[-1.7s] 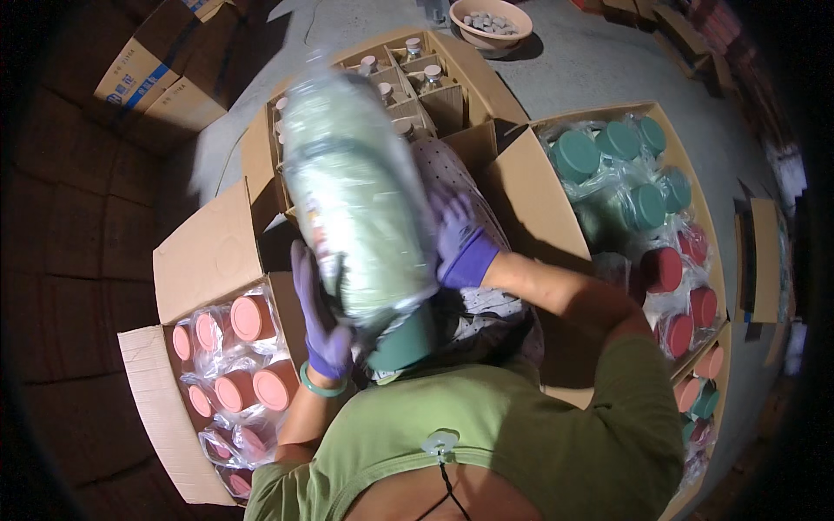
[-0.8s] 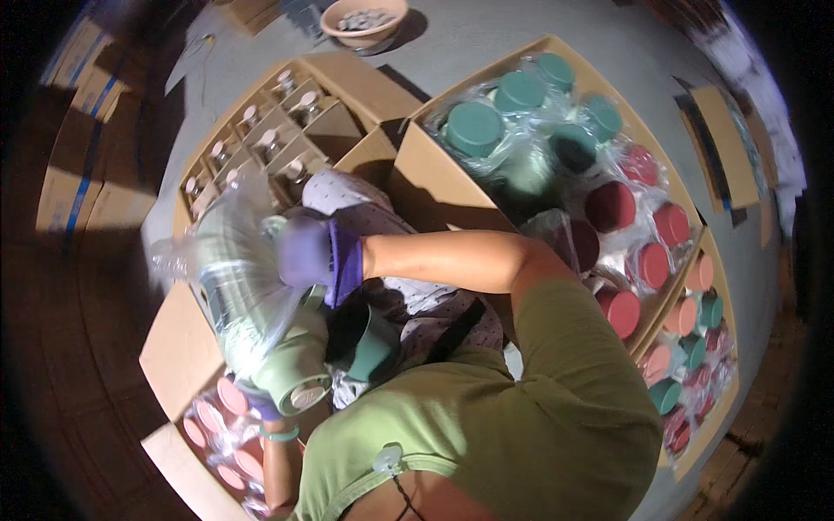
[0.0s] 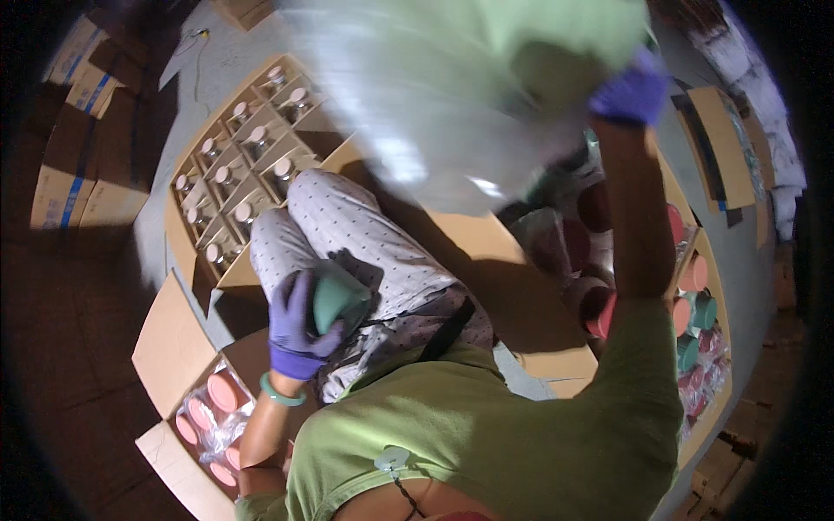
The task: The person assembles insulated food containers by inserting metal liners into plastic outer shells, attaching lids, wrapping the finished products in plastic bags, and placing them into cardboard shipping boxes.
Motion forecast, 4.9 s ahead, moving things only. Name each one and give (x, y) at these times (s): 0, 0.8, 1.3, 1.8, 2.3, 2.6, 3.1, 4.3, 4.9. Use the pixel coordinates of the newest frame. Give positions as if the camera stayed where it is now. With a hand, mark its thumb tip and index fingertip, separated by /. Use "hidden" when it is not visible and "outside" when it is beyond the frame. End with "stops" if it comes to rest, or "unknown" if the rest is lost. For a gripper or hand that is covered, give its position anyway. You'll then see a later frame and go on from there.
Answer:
light green thermos shell: (534, 65) (533, 172) (498, 191) (495, 200) (492, 204) (488, 202) (511, 195) stops
dark green thermos cup cap: (336, 300) (417, 81) (507, 159) (501, 206) (505, 213) (504, 212) (514, 193) stops
clear plastic bag: (437, 111) (483, 184) (467, 200) (473, 194) (473, 194) (473, 194) hidden hidden hidden
light green thermos shell: (538, 160) (538, 160) (538, 160) (538, 160) (538, 160) (550, 166) (581, 97) (195, 246) (239, 264)
clear plastic bag: (529, 145) (529, 145) (529, 145) (529, 145) (529, 145) (549, 136) (536, 112) (246, 294) (168, 180)
left hand: (342, 323)/(305, 270) (389, 54)/(390, 20) (514, 132)/(509, 125) (523, 237)/(540, 204) (518, 247)/(533, 209) (521, 242)/(533, 202) (536, 185)/(499, 125) (222, 257)/(243, 242) (141, 177)/(170, 155)
right hand: (560, 49)/(562, 27) (543, 224)/(560, 215) (502, 251)/(510, 244) (560, 186)/(559, 173) (550, 145)/(545, 128) (501, 162)/(503, 163) (549, 93)/(543, 89) (72, 359)/(24, 218) (351, 362)/(328, 382)

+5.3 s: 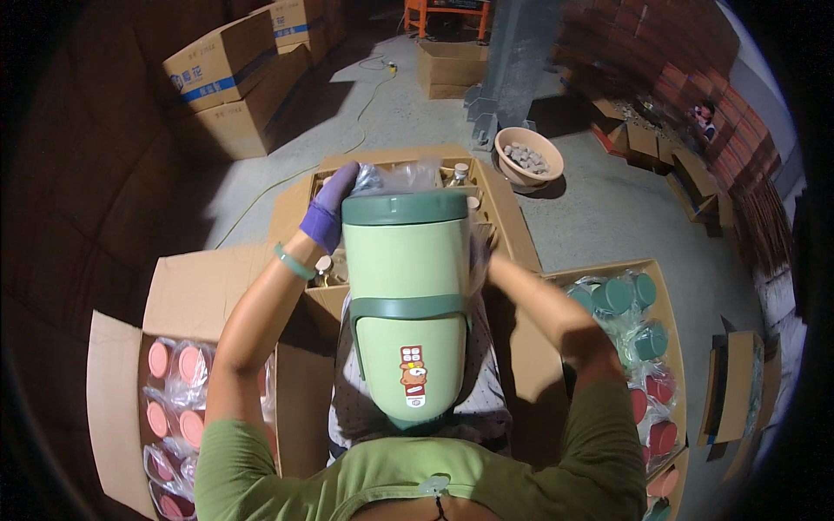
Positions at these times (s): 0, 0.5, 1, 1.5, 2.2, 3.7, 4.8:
light green thermos shell: (408, 306) (415, 287) (422, 221) (418, 249) (415, 261) stops
clear plastic bag: (404, 177) (490, 335) stops
dark green screw-on thermos base: (405, 207) (409, 221) (399, 198) (398, 204) (394, 164) hidden (377, 225)
shiny silver thermos liner: (474, 212) (474, 212) (474, 212) (474, 212) (474, 212) (431, 169) (434, 220)
left hand: (346, 159)/(375, 170) (354, 195)/(379, 209) (359, 196)/(351, 157) (349, 176)/(349, 154) (357, 158)/(364, 134) (387, 187)/(407, 177) (357, 202)/(362, 203)
right hand: (425, 212)/(415, 189) (451, 267)/(440, 241) (449, 184)/(440, 160) (431, 184)/(416, 188) (424, 175)/(414, 168) (463, 139)/(449, 99) (432, 165)/(414, 155)

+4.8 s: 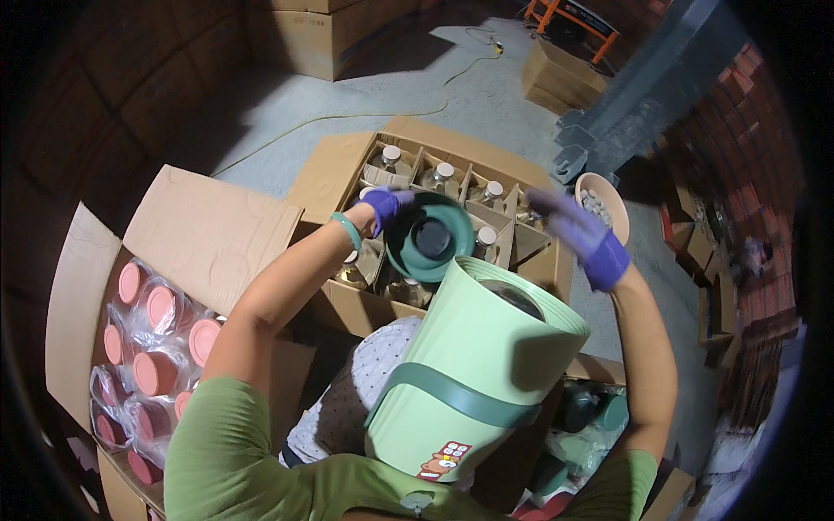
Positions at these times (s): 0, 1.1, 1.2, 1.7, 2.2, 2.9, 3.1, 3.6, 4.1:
light green thermos shell: (469, 384) (489, 392) (481, 393) (479, 396) (468, 405) (462, 403) (465, 395) (468, 401) (468, 402)
dark green screw-on thermos base: (429, 237) (529, 290) (533, 296) (506, 287) (517, 307) (514, 310) (506, 292) stops
left hand: (417, 200)/(422, 201) (518, 296)/(534, 280) (542, 329)/(561, 297) (473, 218)/(501, 189) (524, 356)/(554, 291) (505, 345)/(532, 290) (494, 266)/(524, 243) (445, 202)/(507, 193) (470, 213)/(509, 203)
right hand: (546, 234)/(525, 199) (598, 310)/(567, 275) (576, 285)/(549, 260) (607, 329)/(597, 265) (546, 294)/(525, 271) (552, 286)/(529, 272) (570, 326)/(553, 296) (613, 308)/(593, 268) (592, 334)/(573, 282)

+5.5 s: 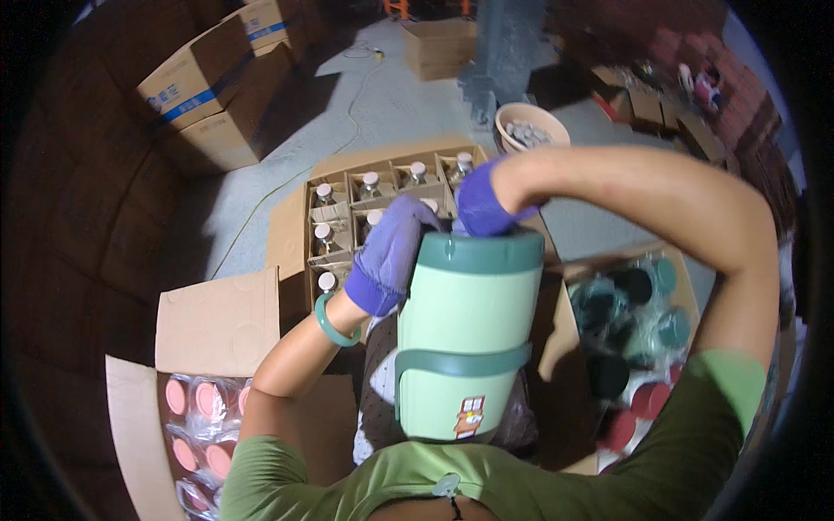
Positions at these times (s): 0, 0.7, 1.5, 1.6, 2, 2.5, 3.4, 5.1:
light green thermos shell: (465, 345) (439, 324) (466, 298) (466, 298) (466, 298) (466, 298) (466, 298) (395, 346)
clear plastic bag: (517, 419) (516, 409) (437, 165) (418, 163) (417, 188) (424, 201) (436, 270) (385, 334)
dark green screw-on thermos base: (480, 249) (418, 221) (461, 213) (461, 213) (461, 213) (461, 213) (461, 213) (381, 236)
left hand: (429, 244)/(433, 229) (336, 210)/(358, 211) (425, 149)/(417, 145) (399, 145)/(394, 142) (390, 151)/(387, 139) (388, 205)/(390, 188) (445, 401)/(454, 396) (369, 477)/(360, 472)
right hand: (461, 252)/(473, 233) (508, 391)/(516, 390) (447, 100)/(465, 110) (479, 101)/(495, 115) (439, 154)/(450, 121) (516, 210)/(513, 208) (510, 433)/(500, 426) (450, 369)/(435, 332)

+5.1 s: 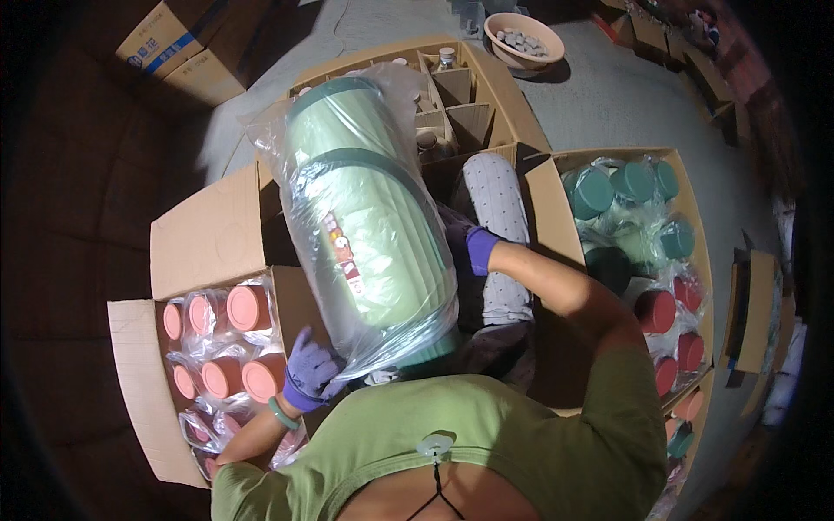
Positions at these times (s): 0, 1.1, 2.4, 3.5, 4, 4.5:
light green thermos shell: (365, 221) (481, 154) (643, 259) stops
clear plastic bag: (358, 215) (474, 154) (635, 252) stops
dark green screw-on thermos base: (336, 96) outside hidden hidden hidden hidden
light green thermos shell: (658, 242) (658, 242) (679, 238) (734, 174) (370, 102) (370, 161)
clear plastic bag: (657, 231) (657, 231) (665, 233) (710, 202) (369, 57) (357, 223)
left hand: (347, 378)/(337, 373) outside (602, 299)/(612, 293) (701, 184)/(697, 117) (361, 197)/(318, 168) (316, 204)/(351, 192)
right hand: (431, 255)/(413, 214) (536, 140)/(543, 126) (677, 230)/(673, 225) (726, 132)/(723, 122) outside (290, 51)/(201, 38)

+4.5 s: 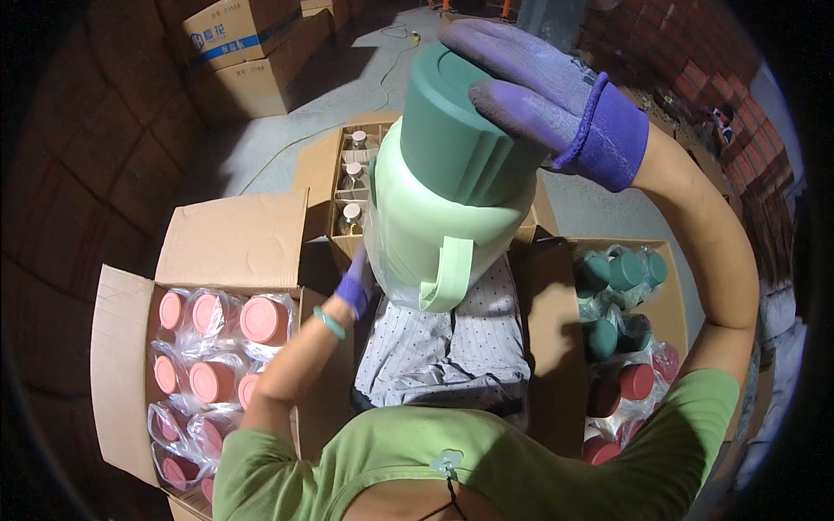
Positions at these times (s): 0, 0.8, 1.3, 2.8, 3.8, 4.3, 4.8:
light green thermos shell: (443, 215) (444, 261) (422, 270) (431, 300) (427, 290) stops
clear plastic bag: (391, 267) (429, 124) (481, 323) (519, 388) stops
dark green screw-on thermos base: hidden (441, 156) (436, 163) (442, 160) (422, 114) (420, 167) (420, 167)
left hand: (364, 241)/(393, 239) (407, 102)/(436, 117) (394, 145)/(408, 155) (404, 141)/(382, 133) (389, 96)/(391, 89) (394, 156)/(379, 133) (412, 149)/(404, 129)
right hand: (489, 127)/(445, 82) (458, 163)/(453, 126) (479, 314)/(478, 312) (468, 135)/(457, 125) (458, 158)/(455, 152) (477, 153)/(487, 130) (485, 156)/(496, 133)

